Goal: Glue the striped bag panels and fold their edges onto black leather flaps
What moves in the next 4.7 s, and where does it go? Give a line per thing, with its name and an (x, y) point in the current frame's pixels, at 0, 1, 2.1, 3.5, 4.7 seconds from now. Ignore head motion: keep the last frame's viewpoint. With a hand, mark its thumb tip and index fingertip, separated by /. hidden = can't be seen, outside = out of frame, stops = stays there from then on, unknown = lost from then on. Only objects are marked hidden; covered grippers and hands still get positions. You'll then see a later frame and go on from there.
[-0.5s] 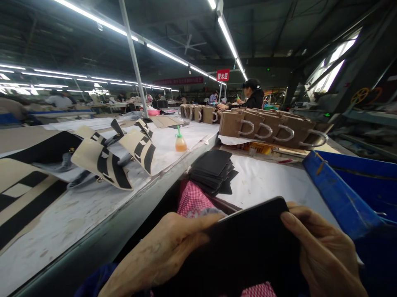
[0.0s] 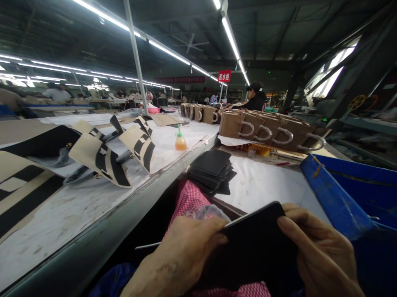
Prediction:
black leather flap with handle and clasp: (248, 250) (245, 254) (235, 246) (207, 255) (198, 238)
left hand: (221, 233)/(231, 233) (225, 234)/(227, 252) (224, 221)/(223, 232) (205, 197)/(214, 219) unknown
right hand: (276, 218)/(278, 229) (267, 219)/(271, 233) (254, 210)/(261, 225) unknown

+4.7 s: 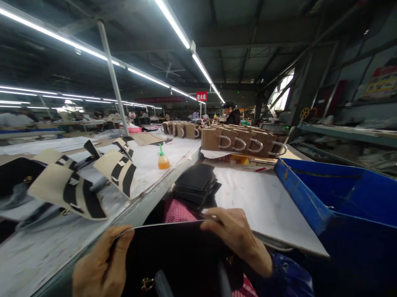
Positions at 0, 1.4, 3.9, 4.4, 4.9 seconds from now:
black leather flap with handle and clasp: (180, 260) hidden hidden (244, 212) (244, 212)
beige and black striped bag panel: (7, 229) (7, 229) hidden (73, 282) (195, 236)

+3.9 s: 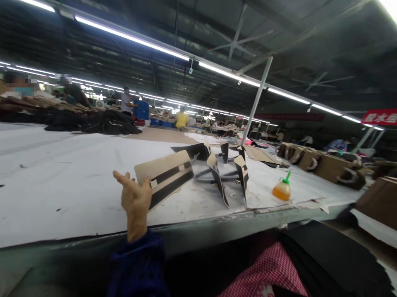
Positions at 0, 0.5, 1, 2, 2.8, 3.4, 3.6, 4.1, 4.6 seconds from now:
beige and black striped bag panel: (166, 177) (238, 246) outside outside outside outside outside outside outside

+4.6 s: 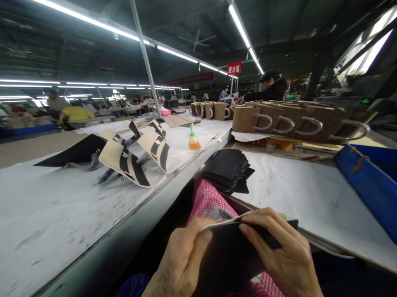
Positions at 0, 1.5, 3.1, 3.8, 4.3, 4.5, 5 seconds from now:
beige and black striped bag panel: (225, 222) (244, 216) (271, 188) (269, 188) (262, 191) (270, 196) (259, 216)
black leather lining piece: (231, 257) (231, 250) (252, 235) (253, 237) (252, 232) (257, 239) (264, 243)
left hand: (205, 231)/(216, 224) (197, 219)/(203, 215) (221, 227)/(235, 226) (231, 228)/(245, 228) (227, 215)/(238, 222) (224, 224)/(232, 242) (225, 232)/(237, 236)
right hand: (243, 221)/(242, 223) (263, 236)/(261, 223) (278, 203)/(277, 195) (273, 200)/(269, 201) (270, 204)/(269, 202) (283, 199)/(281, 208) (288, 204)/(291, 220)

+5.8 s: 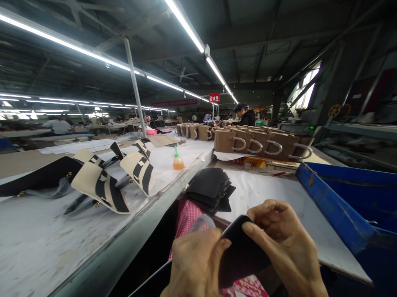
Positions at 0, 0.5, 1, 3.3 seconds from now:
beige and black striped bag panel: (231, 226) (245, 226) (177, 249) (254, 204)
black leather lining piece: (239, 256) (248, 266) hidden hidden
left hand: (217, 238)/(224, 245) (232, 229)/(227, 249) (165, 194)/(200, 199) (143, 207)/(145, 203)
right hand: (246, 221)/(260, 212) (256, 204)/(248, 225) (211, 219)/(214, 228) (257, 185)/(261, 185)

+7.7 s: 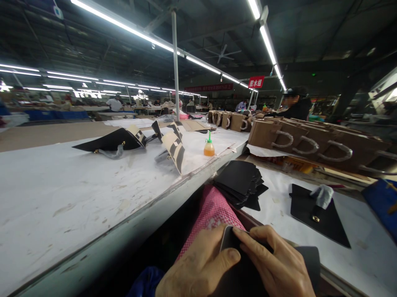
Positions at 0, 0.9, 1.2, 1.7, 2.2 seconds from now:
beige and black striped bag panel: (226, 229) (241, 224) (242, 226) (236, 238) (239, 247)
black leather lining piece: (245, 274) (238, 263) (241, 264) (248, 263) (260, 269)
left hand: (232, 247)/(232, 230) (221, 223)/(230, 227) (215, 229)/(222, 227) (222, 246)/(233, 236) (230, 258)/(247, 239)
right hand: (252, 241)/(236, 231) (257, 235)/(255, 223) (262, 231)/(260, 231) (264, 232)/(263, 230) (262, 230)/(252, 228)

